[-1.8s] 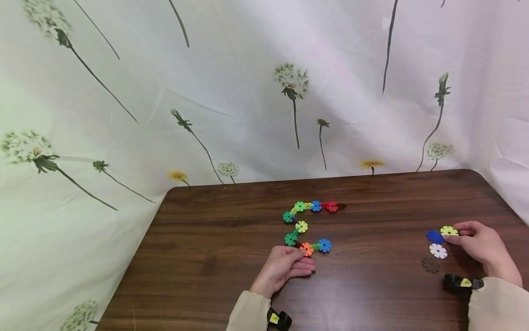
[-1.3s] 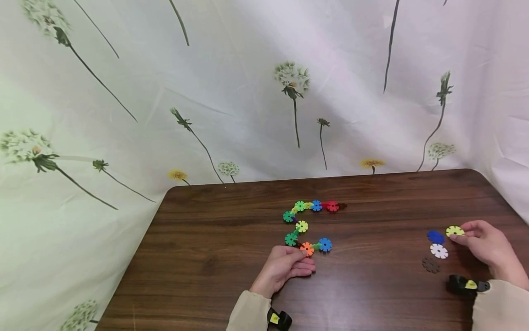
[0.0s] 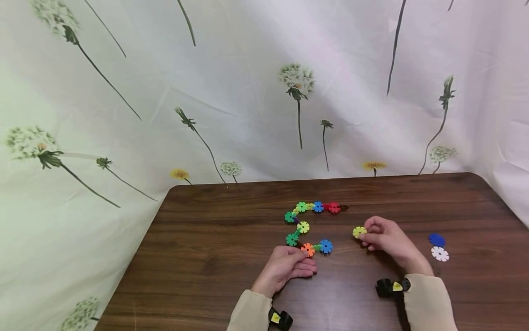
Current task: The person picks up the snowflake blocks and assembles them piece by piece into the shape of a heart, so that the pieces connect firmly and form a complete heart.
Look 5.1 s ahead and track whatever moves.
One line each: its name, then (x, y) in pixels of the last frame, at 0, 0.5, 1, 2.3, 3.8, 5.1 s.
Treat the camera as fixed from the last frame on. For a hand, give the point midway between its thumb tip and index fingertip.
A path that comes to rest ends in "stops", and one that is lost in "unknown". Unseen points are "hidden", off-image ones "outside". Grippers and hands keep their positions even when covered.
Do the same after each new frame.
yellow-green snowflake block: (360, 233) (341, 240) (338, 244) (334, 248) stops
right hand: (351, 233) (332, 240) (329, 243) (324, 249) (357, 233) (428, 234)

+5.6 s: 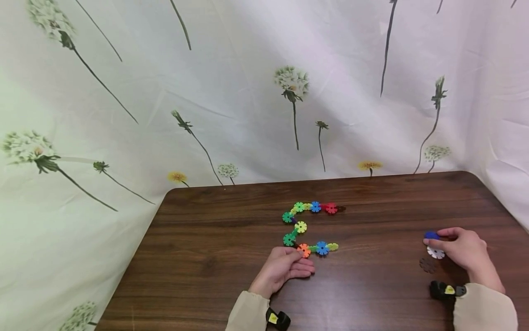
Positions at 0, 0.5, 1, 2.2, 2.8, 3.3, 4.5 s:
dark blue snowflake block: (431, 236) (432, 236) (431, 236) (412, 221) (377, 229) (353, 238) (342, 244)
right hand: (423, 235) (422, 236) (421, 235) (402, 219) (367, 225) (343, 235) (332, 241)

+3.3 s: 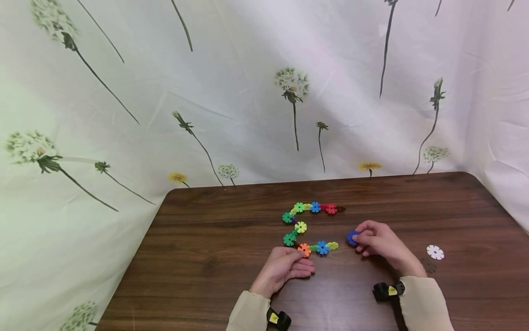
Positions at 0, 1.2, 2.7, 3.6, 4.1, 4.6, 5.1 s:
dark blue snowflake block: (353, 238) (342, 244) stops
right hand: (343, 235) (332, 241) (330, 240) (360, 226) (408, 225) (426, 242) (425, 251)

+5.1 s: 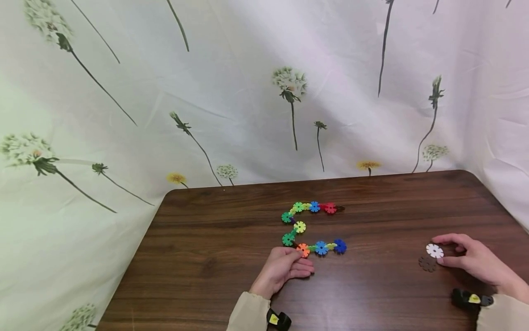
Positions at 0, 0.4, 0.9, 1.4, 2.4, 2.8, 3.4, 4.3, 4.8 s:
white snowflake block: (435, 250) (434, 250) (436, 250) (439, 247) (405, 232) (367, 240) (352, 243) stops
right hand: (424, 250) (422, 251) (424, 249) (427, 248) (394, 232) (357, 240) (341, 242) stops

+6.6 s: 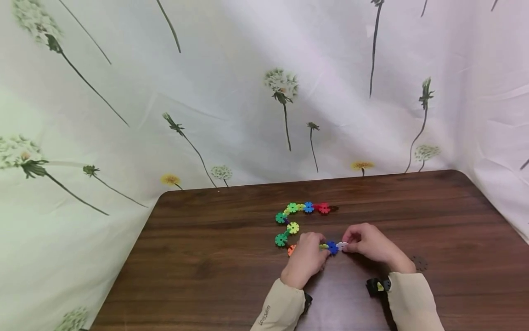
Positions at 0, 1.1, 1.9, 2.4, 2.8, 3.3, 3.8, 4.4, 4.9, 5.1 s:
left hand: (317, 247) (310, 247) (310, 247) (306, 250) stops
right hand: (333, 246) (331, 246) (330, 246) (328, 247) (329, 246) (327, 247) (327, 246) (325, 247) (326, 246) (341, 237)

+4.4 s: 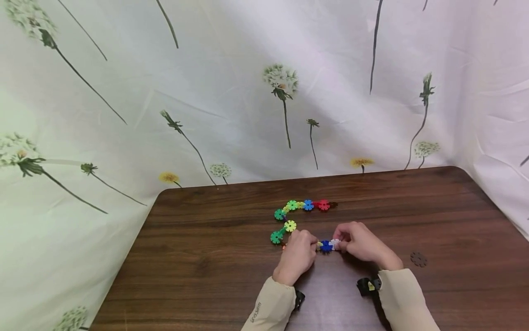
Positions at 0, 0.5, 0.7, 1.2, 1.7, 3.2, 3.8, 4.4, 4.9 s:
brown snowflake block: (419, 259) (419, 259) (419, 259) (419, 258) (419, 258) (406, 244) (349, 233) (346, 239) (343, 239)
right hand: (325, 244) (326, 243) (341, 234) (400, 228) (409, 256) (396, 242) (343, 230) (338, 232) (336, 233)

